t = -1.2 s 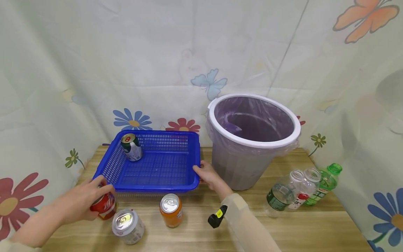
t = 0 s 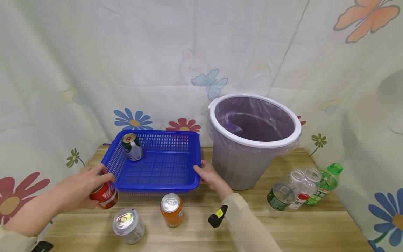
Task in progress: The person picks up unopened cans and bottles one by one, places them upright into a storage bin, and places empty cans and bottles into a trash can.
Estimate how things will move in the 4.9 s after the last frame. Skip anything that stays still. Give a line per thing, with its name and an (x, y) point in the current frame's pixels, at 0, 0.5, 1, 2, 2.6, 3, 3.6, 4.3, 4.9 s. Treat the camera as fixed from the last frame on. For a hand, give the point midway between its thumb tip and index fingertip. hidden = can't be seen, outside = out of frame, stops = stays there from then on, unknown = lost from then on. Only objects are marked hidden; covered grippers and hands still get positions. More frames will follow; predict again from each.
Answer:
red soda can: (105, 195) (105, 190) (107, 179) (112, 168) (119, 166) (123, 166) (125, 165) (127, 161) (129, 160)
left hand: (114, 192) (114, 186) (115, 176) (121, 165) (127, 161) (130, 160) (133, 158) (134, 156) (137, 155)

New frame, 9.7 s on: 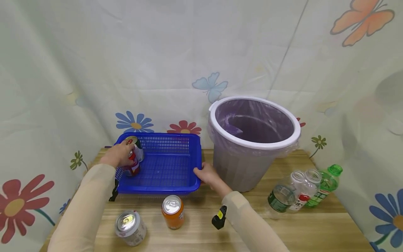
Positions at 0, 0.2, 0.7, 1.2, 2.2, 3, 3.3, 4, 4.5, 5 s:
left hand: (140, 154) (140, 153) (145, 148) (144, 152) (143, 168) (146, 176) (147, 180) (149, 194) (152, 205) (149, 215)

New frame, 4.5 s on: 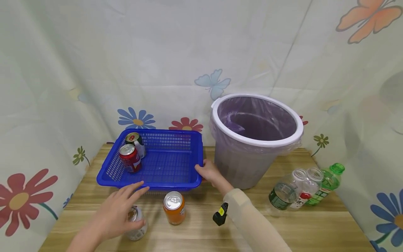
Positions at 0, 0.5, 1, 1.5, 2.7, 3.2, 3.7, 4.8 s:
white can with silver top: (135, 223) (135, 223) (136, 225) (136, 225) (137, 225) (137, 223) (136, 219) (136, 209)
left hand: (154, 201) (150, 211) (147, 218) (144, 221) (145, 220) (145, 218) (143, 214) (143, 204)

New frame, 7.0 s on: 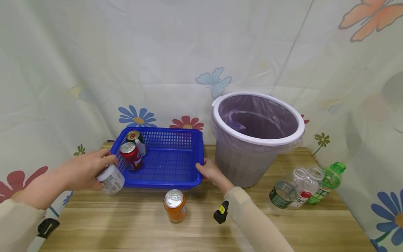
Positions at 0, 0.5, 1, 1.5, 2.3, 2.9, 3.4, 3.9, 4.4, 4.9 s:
white can with silver top: (111, 179) (114, 172) (118, 166) (120, 164) (123, 165) (125, 167) (126, 169) (127, 169) stops
left hand: (117, 175) (121, 167) (126, 161) (127, 159) (131, 159) (132, 161) (133, 165) (134, 167) stops

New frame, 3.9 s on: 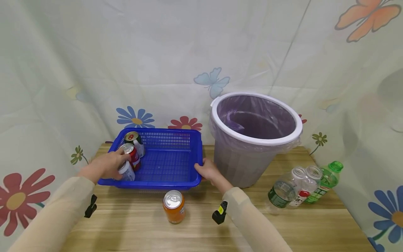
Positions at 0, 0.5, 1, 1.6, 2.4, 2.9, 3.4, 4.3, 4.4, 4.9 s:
left hand: (133, 168) (133, 168) (134, 169) (134, 168) (134, 166) (134, 167) (134, 165) (142, 172) (145, 174) (155, 184)

